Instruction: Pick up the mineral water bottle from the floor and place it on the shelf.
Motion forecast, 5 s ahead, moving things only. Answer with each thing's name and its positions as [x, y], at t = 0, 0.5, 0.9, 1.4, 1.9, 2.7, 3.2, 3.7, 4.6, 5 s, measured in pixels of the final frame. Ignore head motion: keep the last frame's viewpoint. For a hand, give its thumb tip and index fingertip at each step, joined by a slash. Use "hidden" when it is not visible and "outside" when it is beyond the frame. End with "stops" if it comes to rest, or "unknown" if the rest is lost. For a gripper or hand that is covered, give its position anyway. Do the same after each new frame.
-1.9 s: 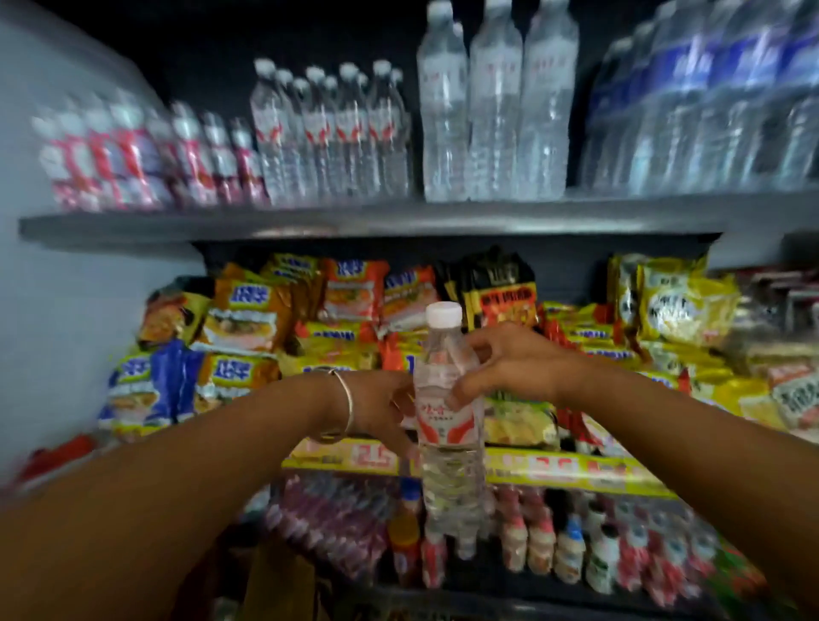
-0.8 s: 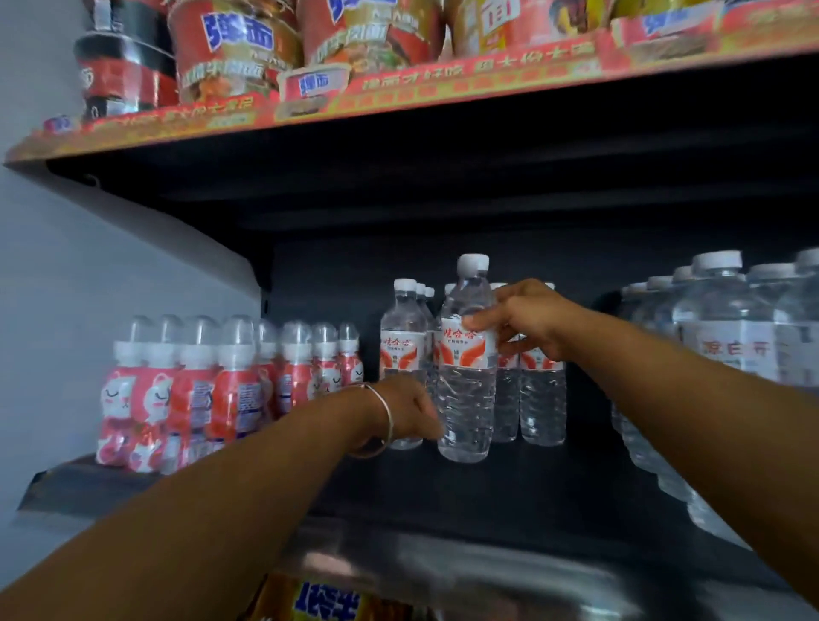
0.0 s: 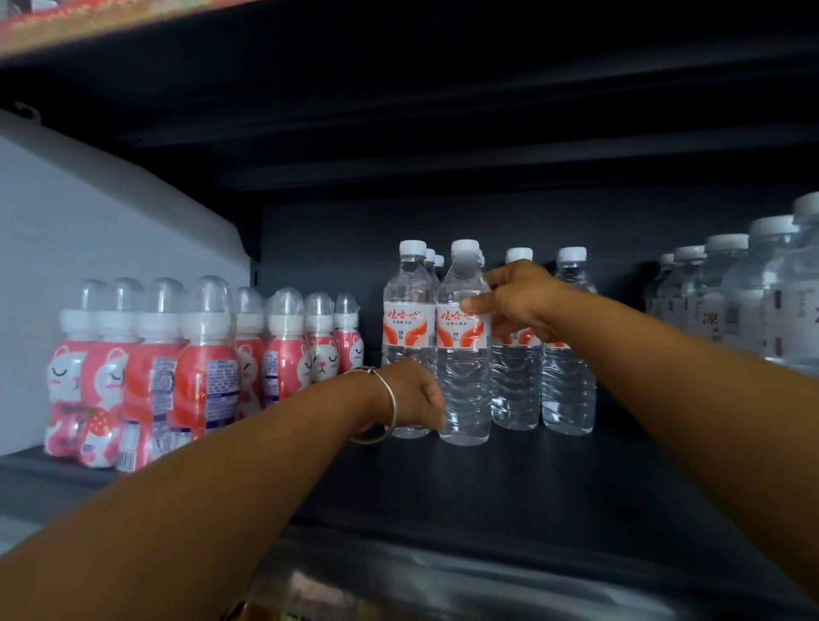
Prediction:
clear water bottle with red-white label: hidden hidden hidden hidden hidden hidden hidden hidden [585, 315] [534, 350]
left hand: [444, 424]/[448, 415] [470, 428]/[476, 419] outside/[747, 566] unknown
right hand: [457, 310]/[468, 298] [515, 349]/[509, 324] outside unknown

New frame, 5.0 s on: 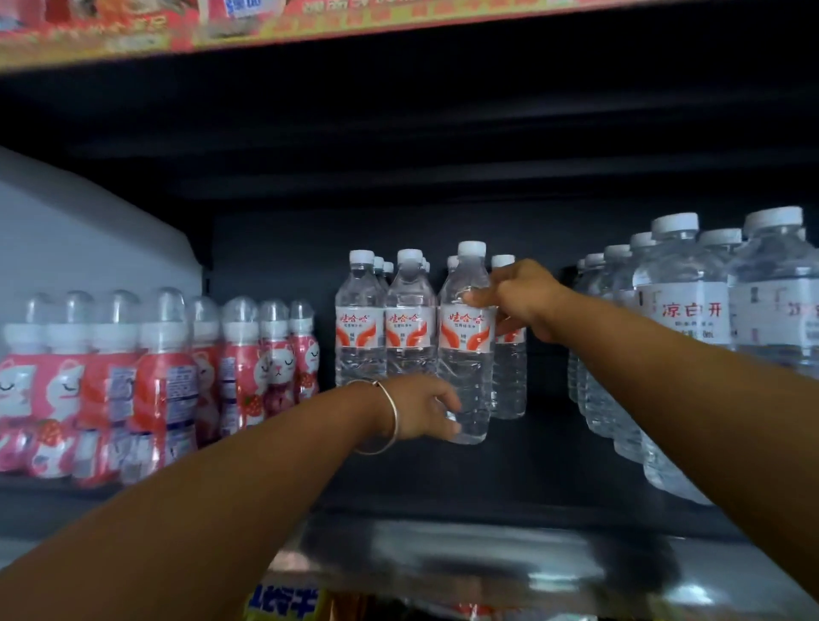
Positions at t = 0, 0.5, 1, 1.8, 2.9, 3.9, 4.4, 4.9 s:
left hand: [463, 429]/[462, 411] [466, 425]/[463, 405] [499, 419]/[496, 398] outside unknown
right hand: [460, 302]/[470, 299] [458, 301]/[464, 294] [540, 365]/[510, 343] outside unknown

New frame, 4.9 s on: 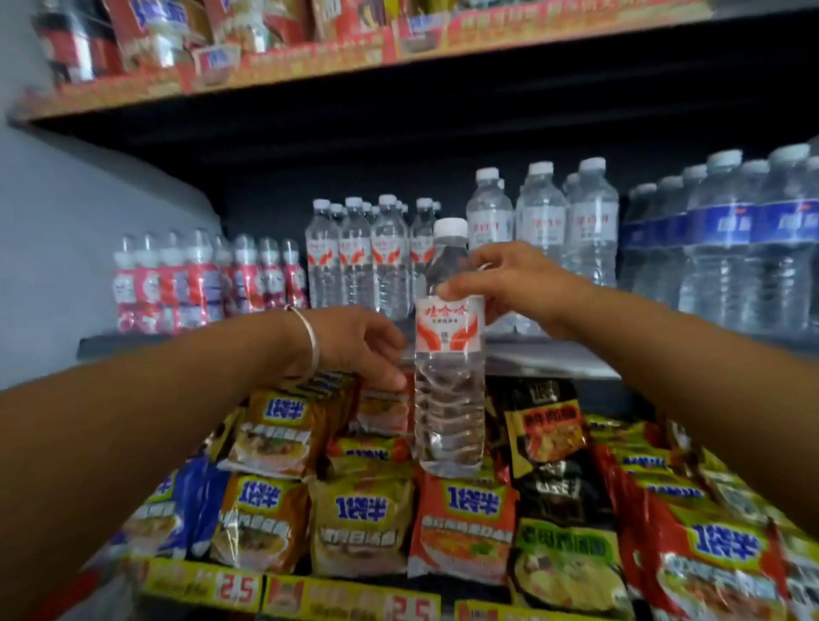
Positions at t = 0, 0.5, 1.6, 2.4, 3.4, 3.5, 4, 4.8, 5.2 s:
clear water bottle with red-white label: [449, 351] [398, 234] [420, 259] stops
left hand: [401, 388]/[411, 351] [382, 280]/[377, 278] [408, 312]/[416, 299] [476, 446]/[463, 384] outside outside outside outside outside
right hand: [439, 295]/[457, 287] [393, 196]/[402, 199] [412, 226]/[431, 217] [501, 443]/[486, 385] outside outside outside outside outside

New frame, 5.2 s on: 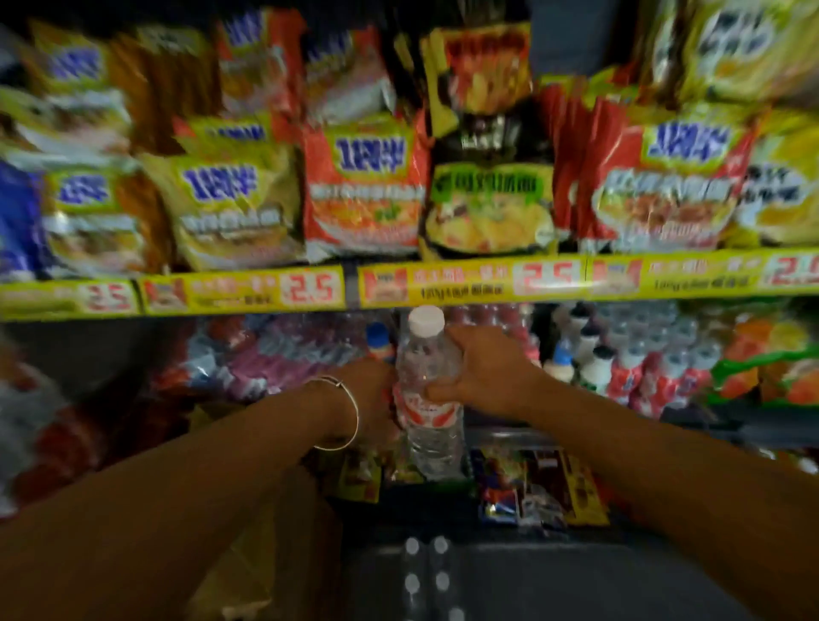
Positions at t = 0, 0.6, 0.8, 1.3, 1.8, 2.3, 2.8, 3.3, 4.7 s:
clear water bottle with red-white label: [430, 394] outside outside outside outside outside outside stops
left hand: [401, 432]/[400, 392] outside outside outside outside outside outside [334, 256]/[337, 203] [436, 608]/[445, 580]
right hand: [416, 385]/[421, 346] outside unknown

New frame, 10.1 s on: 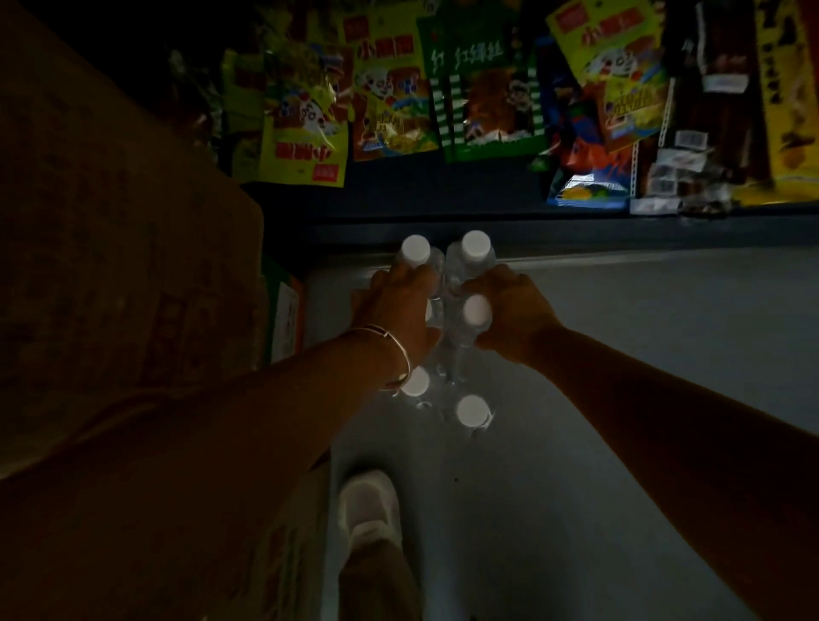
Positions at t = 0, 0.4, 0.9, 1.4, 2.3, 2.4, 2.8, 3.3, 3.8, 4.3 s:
left hand: [437, 330]/[436, 282] [442, 317]/[440, 262] unknown
right hand: [469, 337]/[464, 281] [472, 345]/[472, 296] unknown

